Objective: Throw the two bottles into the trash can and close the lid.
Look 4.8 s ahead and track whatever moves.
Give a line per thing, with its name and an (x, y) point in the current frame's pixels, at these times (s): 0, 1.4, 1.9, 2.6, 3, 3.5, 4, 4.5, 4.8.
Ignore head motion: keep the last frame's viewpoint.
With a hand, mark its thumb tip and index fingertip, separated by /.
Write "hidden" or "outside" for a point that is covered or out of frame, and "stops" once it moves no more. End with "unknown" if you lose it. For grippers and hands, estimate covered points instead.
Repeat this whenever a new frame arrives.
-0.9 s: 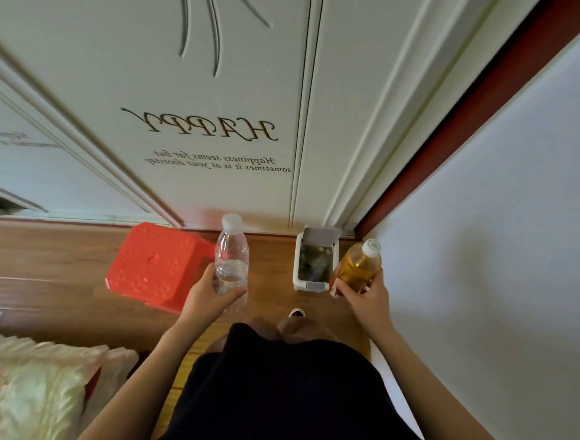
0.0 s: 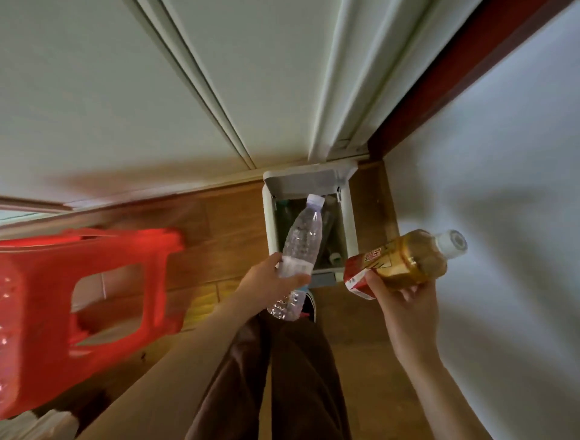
clear plastic water bottle: (298, 257) (315, 224) (301, 231) stops
amber tea bottle with red and yellow label: (403, 262) (382, 248) (337, 242) (318, 228) (319, 229) (326, 231) stops
left hand: (310, 276)/(288, 261) (319, 243)/(303, 228) (278, 225)/(265, 204) stops
right hand: (371, 277)/(399, 255) (354, 266)/(372, 248) (319, 250)/(339, 233) (303, 232)/(327, 231) (305, 235)/(323, 230) (314, 241)/(329, 237) (315, 237)/(327, 251) (316, 239)/(327, 246) (330, 241)/(338, 239)

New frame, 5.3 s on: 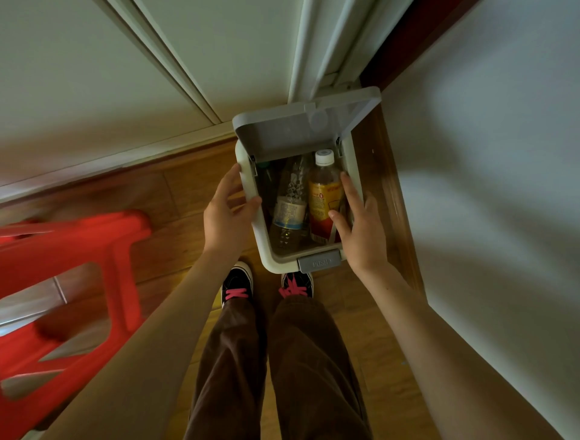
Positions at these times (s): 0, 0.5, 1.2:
left hand: (256, 198)/(237, 165) (225, 93)/(259, 99) (291, 238)/(289, 202)
right hand: (331, 209)/(346, 173) (367, 200)/(350, 199) (343, 210)/(352, 192)

